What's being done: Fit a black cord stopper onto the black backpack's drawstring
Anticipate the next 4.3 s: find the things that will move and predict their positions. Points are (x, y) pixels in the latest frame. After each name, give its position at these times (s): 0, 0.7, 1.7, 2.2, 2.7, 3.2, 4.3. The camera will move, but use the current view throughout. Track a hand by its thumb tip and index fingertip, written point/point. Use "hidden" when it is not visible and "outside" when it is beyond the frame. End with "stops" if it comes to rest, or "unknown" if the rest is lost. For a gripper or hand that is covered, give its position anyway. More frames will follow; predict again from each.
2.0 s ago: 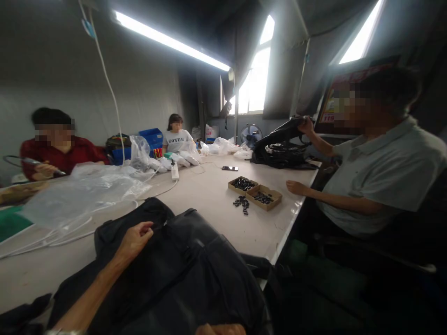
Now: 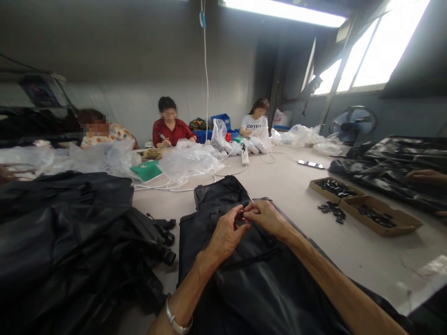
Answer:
small black cord stopper: (242, 215) (246, 224) (244, 230) (237, 236) (237, 236) (230, 232) (227, 228)
thin metal pin tool: (249, 198) (262, 216) (259, 223) (259, 224) (259, 224) (259, 224) (248, 226)
left hand: (249, 224)/(244, 205) (247, 228)/(247, 216) (245, 236)/(247, 215) (238, 239)/(242, 233) (238, 239)/(241, 238) (231, 235)/(234, 234) (227, 230)/(228, 228)
right hand: (245, 214)/(244, 215) (247, 223)/(246, 224) (248, 233)/(244, 231) (237, 237)/(237, 236) (237, 237)/(237, 238) (242, 231)/(240, 231) (241, 226)/(240, 228)

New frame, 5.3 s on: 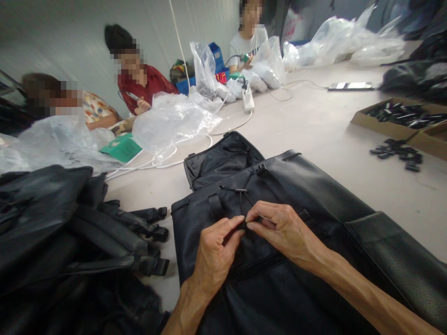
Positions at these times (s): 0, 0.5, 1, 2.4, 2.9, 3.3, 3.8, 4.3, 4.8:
small black cord stopper: (244, 224) (243, 223) (234, 221) (238, 224) (240, 229) (235, 228) (234, 227) (219, 217) (210, 218)
thin metal pin tool: (265, 219) (263, 217) (261, 206) (244, 226) (246, 231) (241, 229) (237, 230) (222, 218) (221, 220)
black backpack drawstring: (245, 206) (247, 205) (244, 204) (247, 201) (246, 206) (233, 208) (226, 205) (211, 198) (191, 197)
left hand: (243, 230)/(248, 218) (244, 230)/(246, 220) (236, 224)/(237, 222) (239, 228)/(243, 220) (240, 232)/(244, 226) (237, 231)/(241, 227) (235, 231)/(241, 227) (217, 217)/(222, 212) (214, 215)/(225, 216)
right hand: (251, 222)/(251, 226) (251, 223)/(250, 228) (257, 212)/(247, 208) (264, 237)/(247, 228) (264, 235)/(254, 239) (253, 228)/(254, 240) (241, 226)/(247, 234) (225, 218)/(228, 229) (227, 219)/(209, 206)

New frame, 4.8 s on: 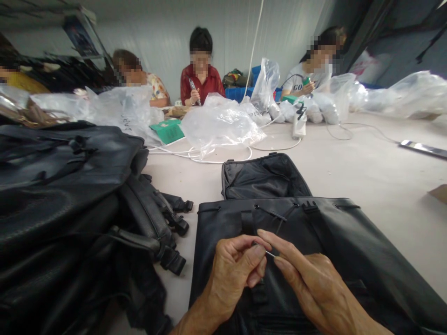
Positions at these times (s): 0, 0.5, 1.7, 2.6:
small black cord stopper: (256, 244) (262, 251) (265, 256) hidden
thin metal pin tool: (271, 254) (270, 256) (267, 271) (281, 249)
black backpack drawstring: (277, 226) (273, 228) (279, 234) (275, 236)
left hand: (264, 244)/(272, 250) (261, 240)/(271, 261) (265, 262)/(263, 282) (277, 273)/(268, 281)
right hand: (277, 256)/(260, 231) (271, 253)/(257, 236) (273, 270)/(267, 266) (286, 242)/(275, 224)

